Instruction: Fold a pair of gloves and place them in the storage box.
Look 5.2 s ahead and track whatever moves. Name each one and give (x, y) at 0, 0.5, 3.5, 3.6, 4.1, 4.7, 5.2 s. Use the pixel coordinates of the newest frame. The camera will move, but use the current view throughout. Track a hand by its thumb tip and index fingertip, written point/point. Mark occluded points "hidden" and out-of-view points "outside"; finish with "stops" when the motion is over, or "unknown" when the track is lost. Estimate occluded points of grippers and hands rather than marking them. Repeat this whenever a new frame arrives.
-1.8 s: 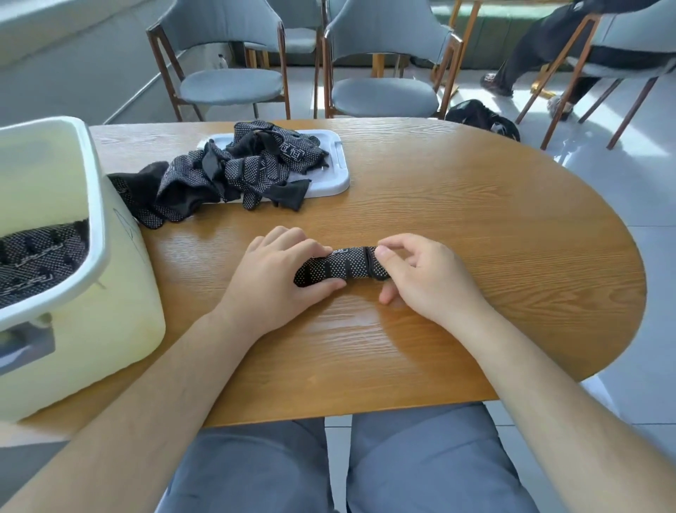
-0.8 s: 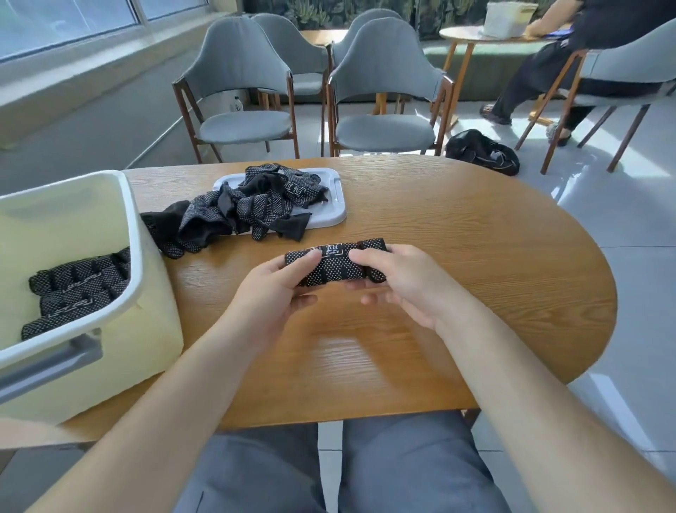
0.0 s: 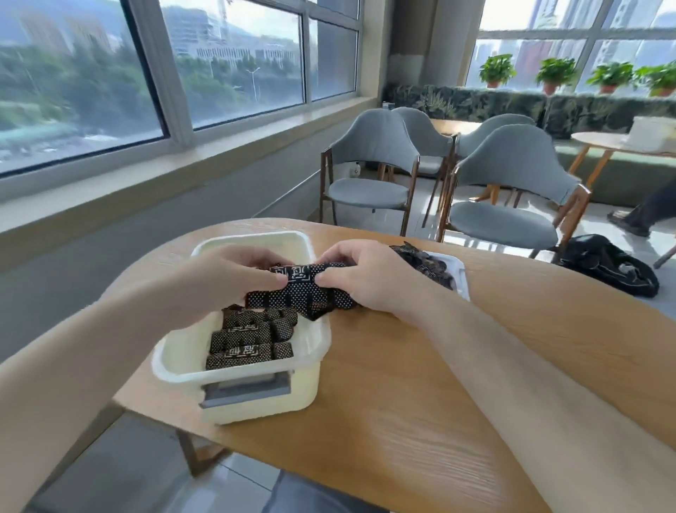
rolled pair of black dotted gloves: (301, 287) (261, 298) (255, 303) stops
black dotted glove: (435, 273) (435, 273) (435, 273) (435, 273) (435, 273) (433, 272) (464, 294)
left hand: (291, 290)/(296, 277) (237, 288)/(245, 287) (440, 293)/(443, 289) (428, 296)/(431, 289) (413, 300)/(412, 292) (413, 302)/(413, 297) (420, 300)/(421, 298)
right hand: (318, 275)/(315, 269) (262, 284)/(260, 282) (450, 296)/(444, 295) (445, 304)/(443, 303) (433, 296)/(436, 291) (439, 290)/(432, 285) (482, 307)/(472, 304)

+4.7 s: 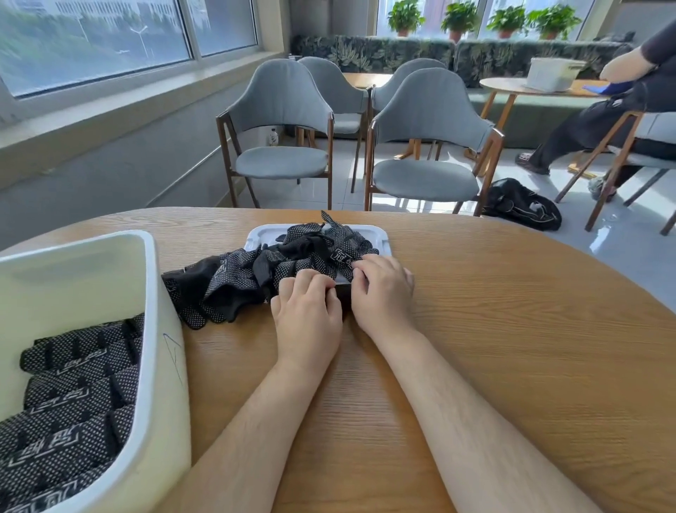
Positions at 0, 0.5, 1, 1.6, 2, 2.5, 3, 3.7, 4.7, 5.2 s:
black dotted glove: (352, 251) (388, 276) (387, 316) (392, 317) (411, 337) (417, 286) (411, 356) (408, 395) stops
black dotted glove: (333, 233) (333, 233) (333, 233) (333, 233) (333, 233) (333, 233) (333, 233) (333, 233) (377, 287) (427, 353)
left hand: (330, 295)/(329, 288) (337, 293)/(337, 289) (378, 316)/(368, 297) (380, 323)/(380, 329) (390, 312)/(403, 305) (409, 266)/(412, 263) (406, 417)/(403, 403) (376, 308)/(369, 293) (374, 306)/(368, 280) (390, 360)/(398, 357)
right hand: (361, 272)/(353, 268) (410, 292)/(399, 288) (393, 327)/(398, 305) (398, 342)/(411, 327) (415, 331)/(417, 292) (450, 272)/(444, 257) (433, 432)/(422, 410) (415, 303)/(399, 291) (399, 308)/(388, 293) (430, 362)/(422, 350)

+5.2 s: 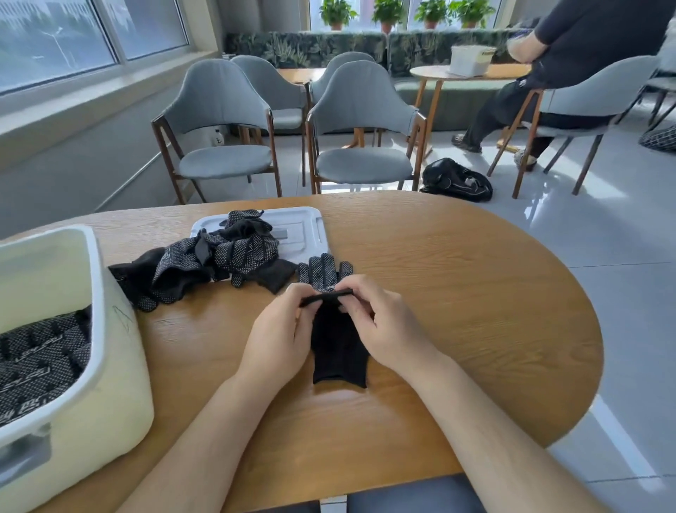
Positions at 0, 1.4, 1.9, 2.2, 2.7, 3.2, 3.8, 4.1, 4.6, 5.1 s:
black dotted glove: (339, 341) (339, 336) (339, 326) (349, 292) (344, 272) (347, 268) (348, 278) (340, 204) (346, 313) (349, 327)
black dotted glove: (325, 281) (326, 350) (328, 340) (343, 290) (336, 263) (343, 266) (350, 275) (334, 191) (342, 326) (351, 333)
left hand: (315, 304)/(318, 299) (326, 378)/(322, 371) (327, 350)/(322, 344) (321, 255)/(304, 256) (321, 223)/(314, 221) (327, 221)/(319, 216) (332, 211)/(331, 206) (326, 185)/(324, 167) (336, 361)/(335, 350) (366, 333)/(362, 332)
right hand: (343, 298)/(336, 290) (354, 379)/(357, 377) (351, 370)/(348, 337) (358, 257)/(381, 250) (363, 223)/(370, 219) (367, 223)/(378, 222) (363, 214)/(363, 210) (363, 191)/(362, 178) (370, 365)/(366, 354) (384, 301)/(381, 298)

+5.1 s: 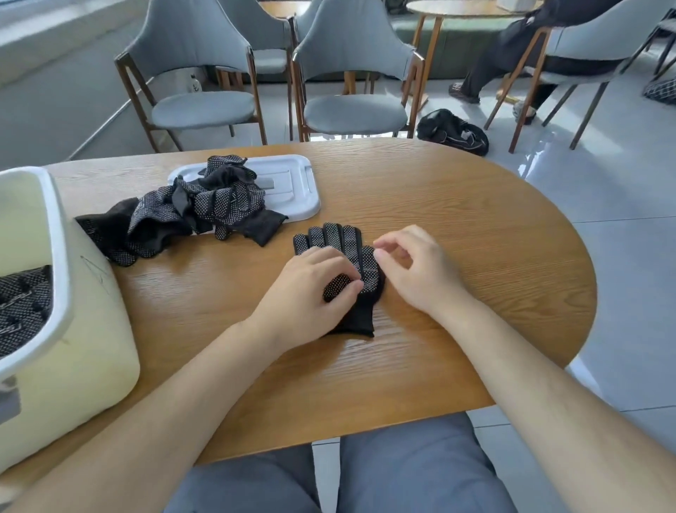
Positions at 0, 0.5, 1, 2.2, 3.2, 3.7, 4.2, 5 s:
left hand: (359, 282)/(355, 282) (367, 298)/(357, 285) (362, 314)/(370, 294) (379, 333)/(379, 294) (351, 307)/(359, 288) stops
right hand: (378, 250)/(374, 248) (375, 252)/(378, 256) (357, 238)/(354, 237) (332, 235)/(334, 238) (323, 226)/(320, 221) (310, 229)/(313, 218) (311, 223)/(324, 213) (349, 235)/(361, 217)

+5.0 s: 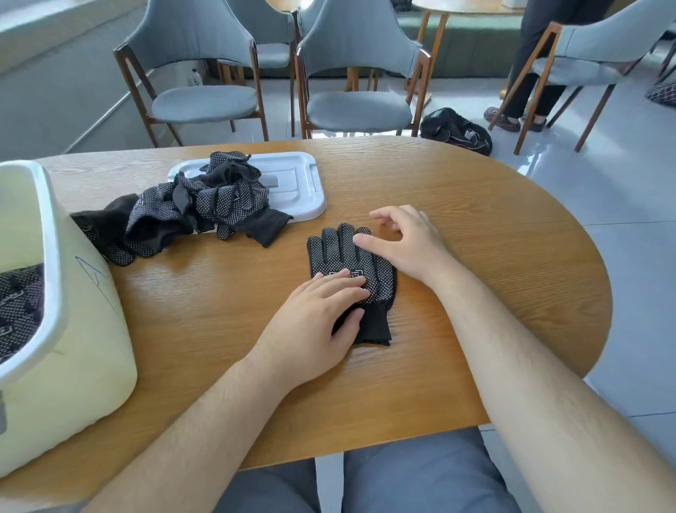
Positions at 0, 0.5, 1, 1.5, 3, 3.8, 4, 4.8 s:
black dotted glove: (353, 279) (353, 279) (353, 279) (352, 285) (354, 283) (353, 289) (356, 303) (358, 287)
black dotted glove: (352, 273) (351, 276) (352, 280) (353, 281) (353, 278) (353, 286) (356, 301) (359, 285)
left hand: (356, 310)/(365, 294) (354, 312)/(367, 293) (355, 342)/(352, 320) (343, 313)/(335, 312) (341, 307)/(341, 291) (344, 314)/(341, 280) (339, 305)/(339, 287) (349, 298)/(345, 279)
right hand: (357, 236)/(368, 217) (373, 246)/(392, 222) (386, 262)/(400, 235) (374, 325)/(364, 303) (378, 312)/(368, 290) (380, 306)/(371, 279) (380, 309)/(369, 286) (368, 264)/(364, 283)

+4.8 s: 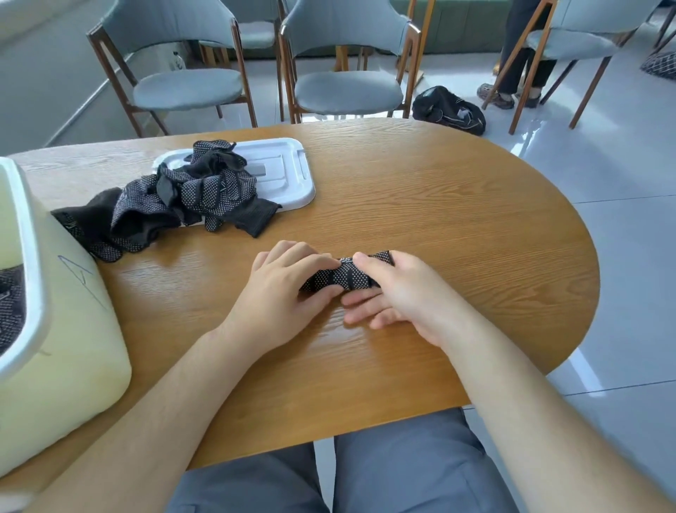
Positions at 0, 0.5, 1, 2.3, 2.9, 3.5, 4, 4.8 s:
black dotted glove: (349, 274) (349, 254) (349, 237) outside outside stops
black dotted glove: (349, 273) (349, 252) (349, 236) outside outside stops
left hand: (339, 286)/(336, 267) (330, 248)/(298, 222) (326, 225)/(320, 209) outside outside outside (179, 146)/(185, 152) (213, 187)/(191, 171)
right hand: (357, 251)/(354, 270) (366, 246)/(356, 246) (371, 220)/(368, 218) outside outside outside (206, 134)/(206, 147) (222, 165)/(212, 161)

